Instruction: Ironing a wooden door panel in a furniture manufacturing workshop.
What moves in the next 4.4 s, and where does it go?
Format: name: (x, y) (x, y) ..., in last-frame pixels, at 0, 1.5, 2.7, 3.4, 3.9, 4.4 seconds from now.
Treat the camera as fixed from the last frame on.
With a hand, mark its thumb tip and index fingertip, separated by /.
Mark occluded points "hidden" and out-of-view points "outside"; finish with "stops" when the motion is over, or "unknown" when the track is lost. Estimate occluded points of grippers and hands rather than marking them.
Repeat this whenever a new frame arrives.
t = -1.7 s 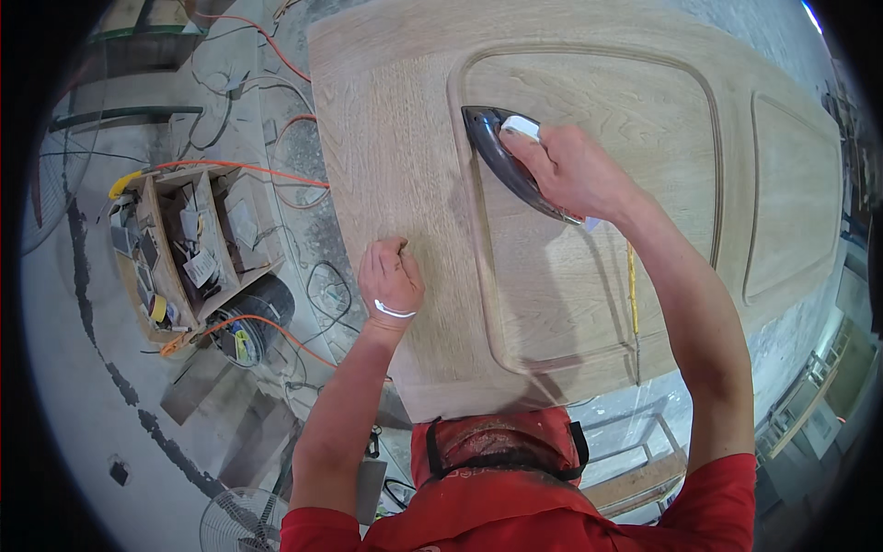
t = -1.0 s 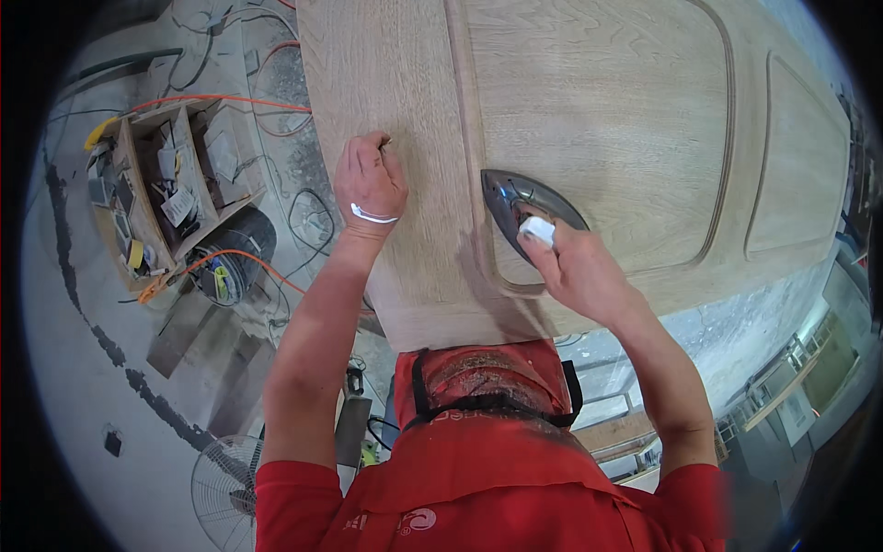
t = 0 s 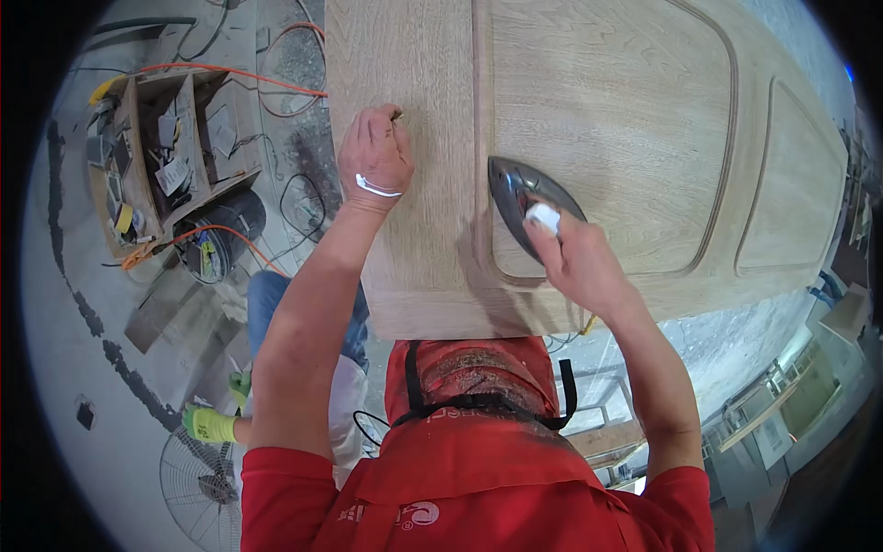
electric clothes iron: (533, 207) (535, 160) (535, 150) (536, 83) (539, 59) (530, 180)
right hand: (531, 229)/(533, 209) (535, 167)/(540, 175) (536, 145)/(542, 167) (532, 49)/(552, 95) (531, 24)/(552, 71) (526, 185)/(537, 202)

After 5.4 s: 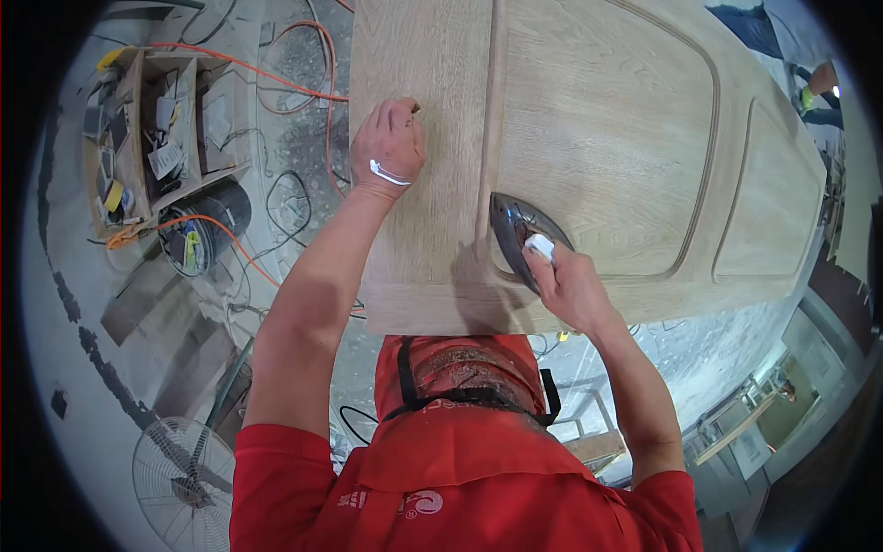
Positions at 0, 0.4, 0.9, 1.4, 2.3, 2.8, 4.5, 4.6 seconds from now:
electric clothes iron: (527, 240) (518, 243) (493, 234) (513, 220) (590, 295) (668, 372) (791, 380) (792, 377)
left hand: (414, 119)/(411, 105) (415, 123)/(413, 107) (388, 130)/(389, 113) (393, 123)/(393, 108) (392, 111)/(393, 95) (438, 189)/(438, 181) (763, 311)/(763, 310) (763, 310)/(763, 309)
right hand: (529, 255)/(534, 253) (521, 256)/(525, 257) (498, 250)/(501, 256) (498, 228)/(503, 238) (594, 305)/(580, 295) (674, 383)/(659, 373) (788, 394)/(784, 387) (789, 391)/(785, 384)

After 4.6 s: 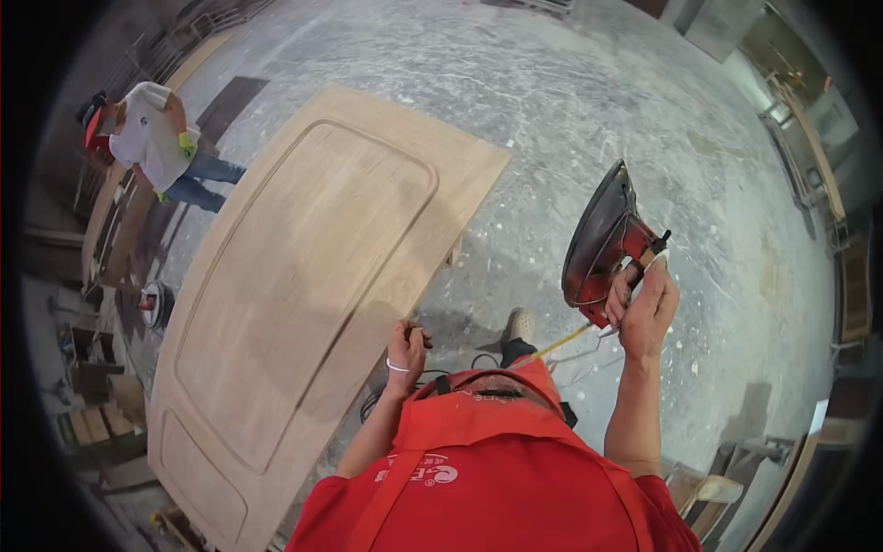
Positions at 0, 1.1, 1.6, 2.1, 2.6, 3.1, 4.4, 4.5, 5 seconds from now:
electric clothes iron: (607, 247) outside outside (329, 7) (291, 63) (291, 82) (244, 162) (242, 166) (227, 187)
left hand: (418, 331)/(420, 329) (539, 63)/(539, 65) (371, 55)/(369, 57) (343, 54)/(341, 56) (319, 120)/(319, 125) (314, 126)/(317, 131) (248, 197)/(248, 201) stops
right hand: (661, 257)/(627, 278) outside outside outside/(338, 1) (292, 56)/(298, 58) (294, 75)/(297, 80) (247, 150)/(249, 156) (244, 155)/(246, 162) (227, 177)/(231, 186)

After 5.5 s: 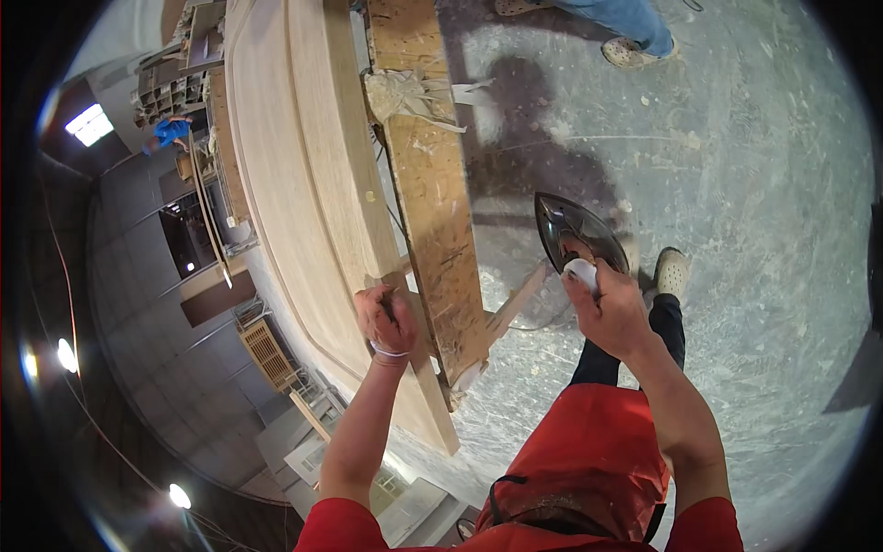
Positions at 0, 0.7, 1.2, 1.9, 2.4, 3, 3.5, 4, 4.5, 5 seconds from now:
electric clothes iron: (578, 240) (601, 235) (630, 235) (543, 214) (561, 205) (586, 206) (593, 212) (587, 226) (596, 233) (587, 217)
left hand: (389, 300)/(387, 287) (388, 270)/(381, 267) (357, 213)/(354, 206) (347, 261)/(353, 253) (364, 234)/(351, 232) (352, 189)/(336, 217) (348, 181)/(332, 210) (355, 196)/(337, 206) (334, 255)/(347, 262) (376, 307)/(383, 307)
right hand: (568, 283)/(572, 261) (595, 273)/(602, 252) (624, 269)/(628, 244) (549, 252)/(548, 232) (556, 245)/(575, 247) (583, 243)/(600, 247) (591, 247)/(608, 254) (581, 263)/(599, 264) (589, 271)/(600, 265) (574, 251)/(587, 238)

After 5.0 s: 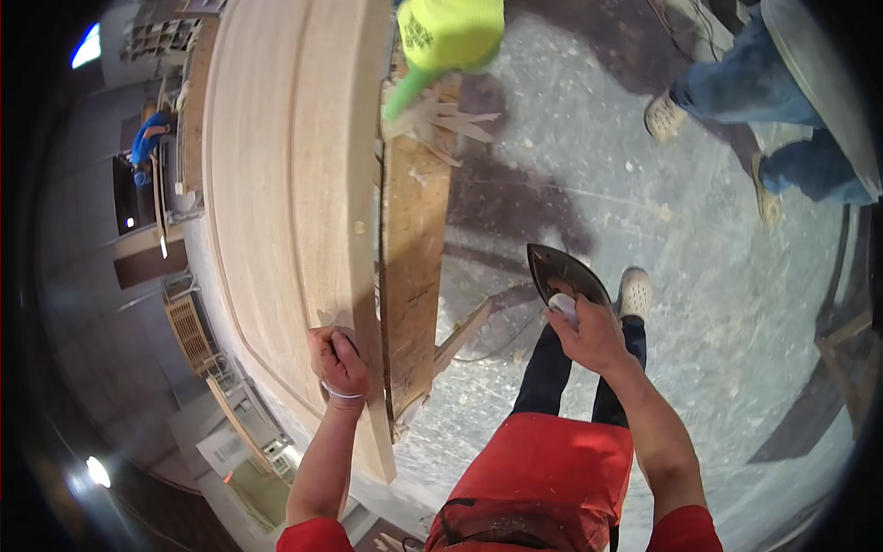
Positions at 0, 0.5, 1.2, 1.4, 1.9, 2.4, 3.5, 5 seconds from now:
electric clothes iron: (567, 283) (553, 279) (480, 257) (433, 238) (406, 237) (408, 244) (407, 226) (409, 229)
right hand: (550, 315)/(562, 302) (539, 308)/(556, 304) (494, 268)/(485, 261) (458, 226)/(432, 240) (441, 211)/(438, 259) (443, 214)/(439, 262) (445, 194)/(445, 246) (448, 198)/(443, 247)

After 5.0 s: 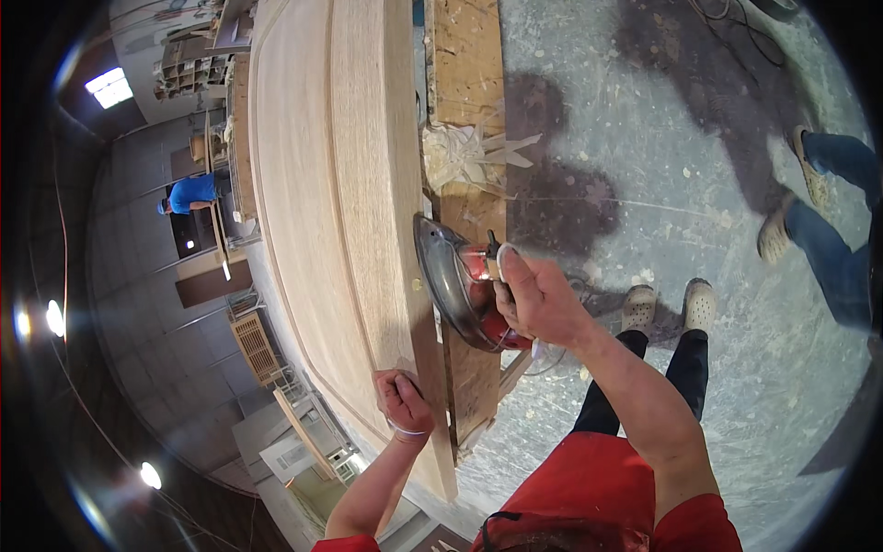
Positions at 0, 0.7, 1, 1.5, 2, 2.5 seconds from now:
electric clothes iron: (466, 283) (464, 275) (475, 314) (651, 242) (667, 181) (639, 123)
left hand: (395, 376)/(406, 380) (394, 377)/(406, 381) (396, 381)/(405, 382) (385, 384)/(394, 384) (383, 407)/(386, 405) (394, 423)/(360, 411)
right hand: (504, 250)/(502, 296) (504, 246)/(500, 292) (507, 293)/(511, 330) (633, 258)/(647, 245) (670, 206)/(677, 204) (633, 146)/(639, 138)

